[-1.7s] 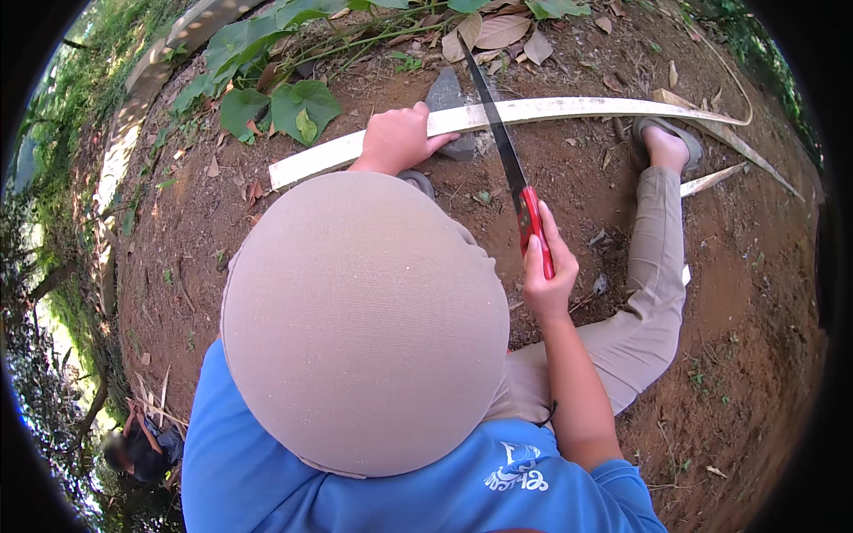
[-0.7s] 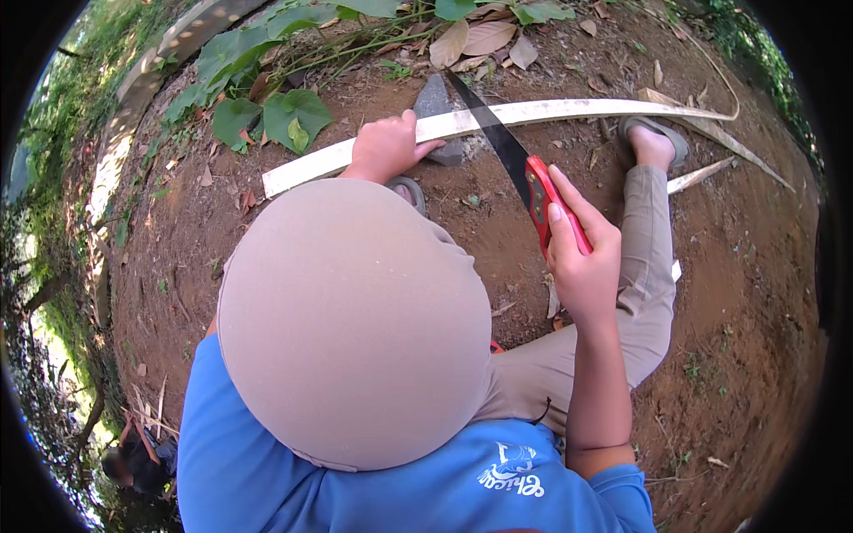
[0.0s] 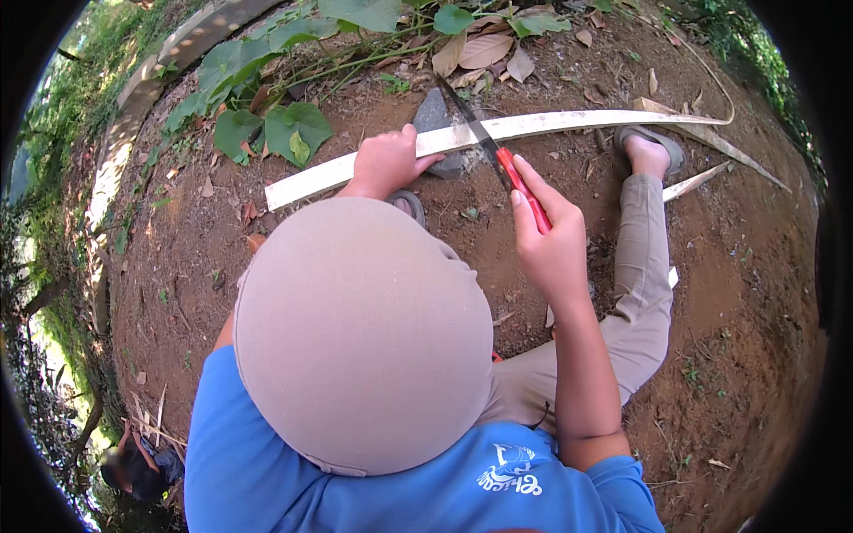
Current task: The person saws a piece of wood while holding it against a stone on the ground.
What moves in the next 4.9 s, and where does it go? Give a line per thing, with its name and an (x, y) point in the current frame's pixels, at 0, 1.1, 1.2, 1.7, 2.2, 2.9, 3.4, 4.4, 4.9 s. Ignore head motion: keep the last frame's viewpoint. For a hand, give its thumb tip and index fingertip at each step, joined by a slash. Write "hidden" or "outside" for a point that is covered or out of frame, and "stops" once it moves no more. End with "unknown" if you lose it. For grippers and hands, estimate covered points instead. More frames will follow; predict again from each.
red-handled hand saw: (496, 155) (490, 145) (492, 144) (483, 142) (482, 137) (493, 152) (494, 154) (488, 147) (489, 148)
long pale wooden strip: (513, 127) (524, 127) (528, 128) (528, 122) (522, 122) (533, 123) (548, 131) (522, 130) (515, 129)
left hand: (442, 158)/(404, 146) (441, 163)/(403, 153) (440, 163)/(403, 151) (440, 158)/(403, 146) (443, 158)/(406, 148) (429, 161)/(400, 140) (396, 147)/(374, 122) (445, 154)/(416, 127) (447, 151)/(418, 125)
right hand: (522, 203)/(523, 168) (513, 197)/(511, 166) (515, 197)/(516, 163) (500, 194)/(505, 162) (505, 190)/(509, 159) (516, 213)/(521, 179) (512, 210)/(517, 175) (521, 205)/(522, 175) (525, 208)/(528, 176)

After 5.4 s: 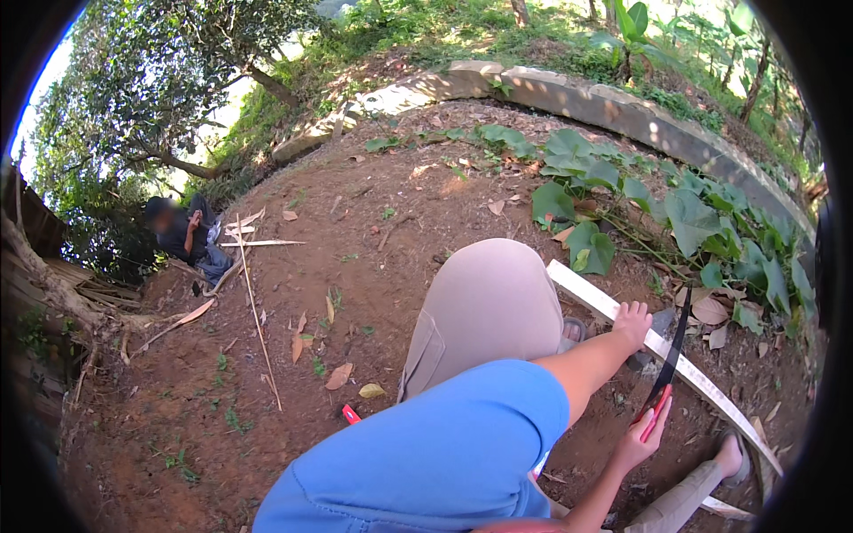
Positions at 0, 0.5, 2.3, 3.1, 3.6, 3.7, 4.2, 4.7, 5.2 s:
red-handled hand saw: (669, 365) (669, 366) hidden (682, 349) (679, 349) (678, 351) (675, 353) (664, 374) (671, 356)
long pale wooden strip: (689, 372) (690, 371) (705, 382) (694, 372) (696, 373) (696, 373) (696, 374) (694, 372) (705, 383)

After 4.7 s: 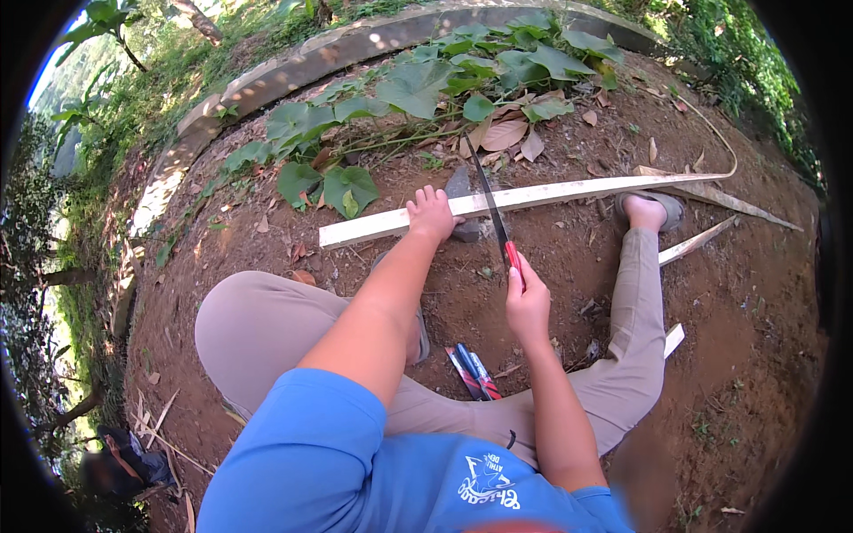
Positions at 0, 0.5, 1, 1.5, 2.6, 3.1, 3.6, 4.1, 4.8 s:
red-handled hand saw: (497, 224) (490, 204) (495, 207) (505, 244) (492, 203) (501, 227) (511, 255) (491, 199) (488, 194)
long pale wooden strip: (525, 196) (543, 194) (542, 194) (531, 194) (529, 196) stops
right hand: (513, 272)/(516, 253) (492, 231)/(499, 216) (504, 243)/(506, 230) (519, 295)/(522, 277) (501, 235)/(505, 220) (516, 268)/(518, 254) (527, 303)/(530, 283) (506, 241)/(507, 227) (500, 226)/(502, 212)

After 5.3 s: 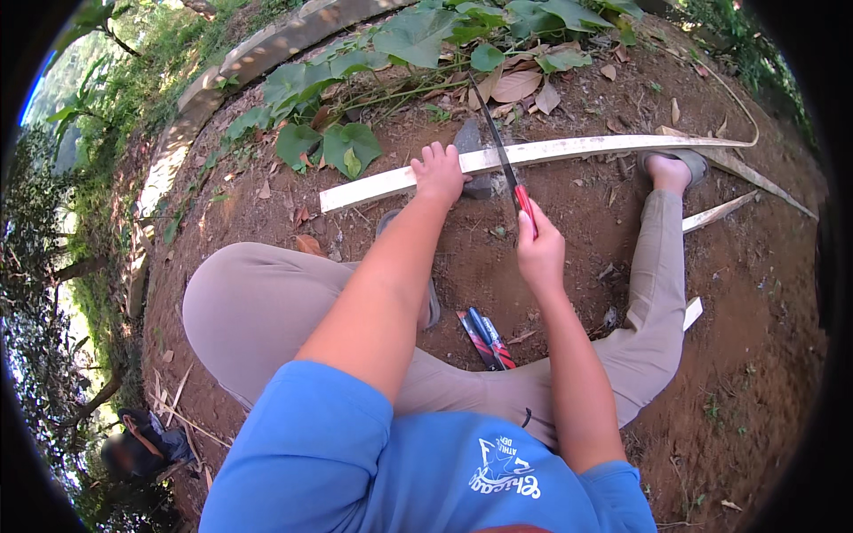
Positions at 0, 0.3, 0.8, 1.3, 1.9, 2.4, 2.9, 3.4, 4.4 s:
red-handled hand saw: (508, 169) (504, 159) (522, 202) (511, 172) (499, 139) (522, 202) (525, 197) (541, 185) (509, 166)
long pale wooden strip: (538, 151) (540, 152) (538, 150) (542, 150) (539, 150) (565, 150) (554, 146) (538, 155) (532, 158)
left hand: (469, 179)/(448, 156) (468, 179)/(447, 155) (469, 178)/(446, 156) (468, 178)/(446, 156) (467, 178)/(446, 155) (456, 178)/(430, 150) (450, 175)/(414, 193) (452, 199)/(410, 190) (453, 202)/(413, 192)
right hand: (525, 209)/(528, 192) (519, 200)/(523, 182) (537, 258)/(540, 241) (526, 217)/(529, 201) (510, 169)/(512, 159) (530, 271)/(545, 237) (546, 261)/(556, 232) (558, 254)/(571, 221) (530, 214)/(537, 187)

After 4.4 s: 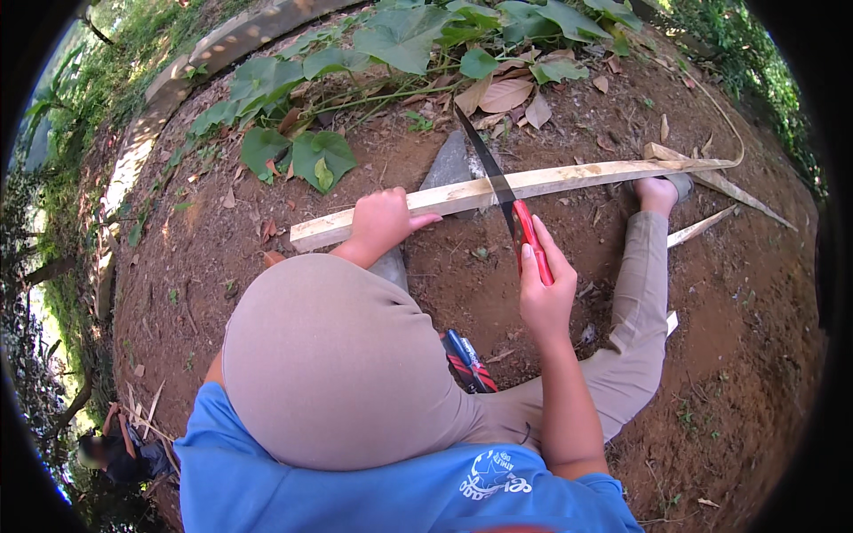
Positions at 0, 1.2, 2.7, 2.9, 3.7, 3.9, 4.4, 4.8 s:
red-handled hand saw: (507, 195) (524, 244) (502, 210) (541, 258) (524, 216) (512, 182) (517, 199) (534, 251)
long pale wooden strip: (528, 183) (517, 185) (523, 185) (552, 183) (545, 187) (545, 180) (541, 181) (537, 181)
right hand: (526, 249)/(534, 219) (544, 310)/(552, 279) (520, 265)/(531, 229) (554, 322)/(566, 289) (546, 284)/(556, 251) (524, 224)/(532, 194) (529, 249)/(539, 215) (549, 316)/(563, 283)

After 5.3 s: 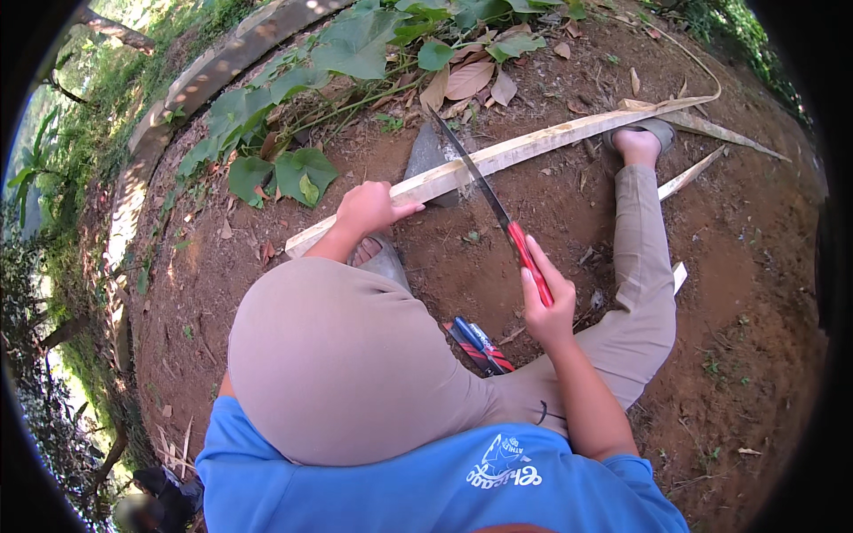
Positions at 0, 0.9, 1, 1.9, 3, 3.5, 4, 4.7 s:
red-handled hand saw: (497, 208) (490, 190) (470, 165) (502, 221) (469, 171) (481, 187) (497, 224) (491, 206)
long pale wooden strip: (504, 155) (498, 156) (499, 155) (501, 153) (500, 151) (503, 151) (500, 151) (514, 140)
right hand: (524, 276)/(529, 241) (516, 241)/(519, 205) (493, 203)/(497, 170) (531, 284)/(536, 247) (491, 222)/(497, 187) (505, 241)/(509, 207) (517, 279)/(522, 239) (519, 253)/(524, 221)

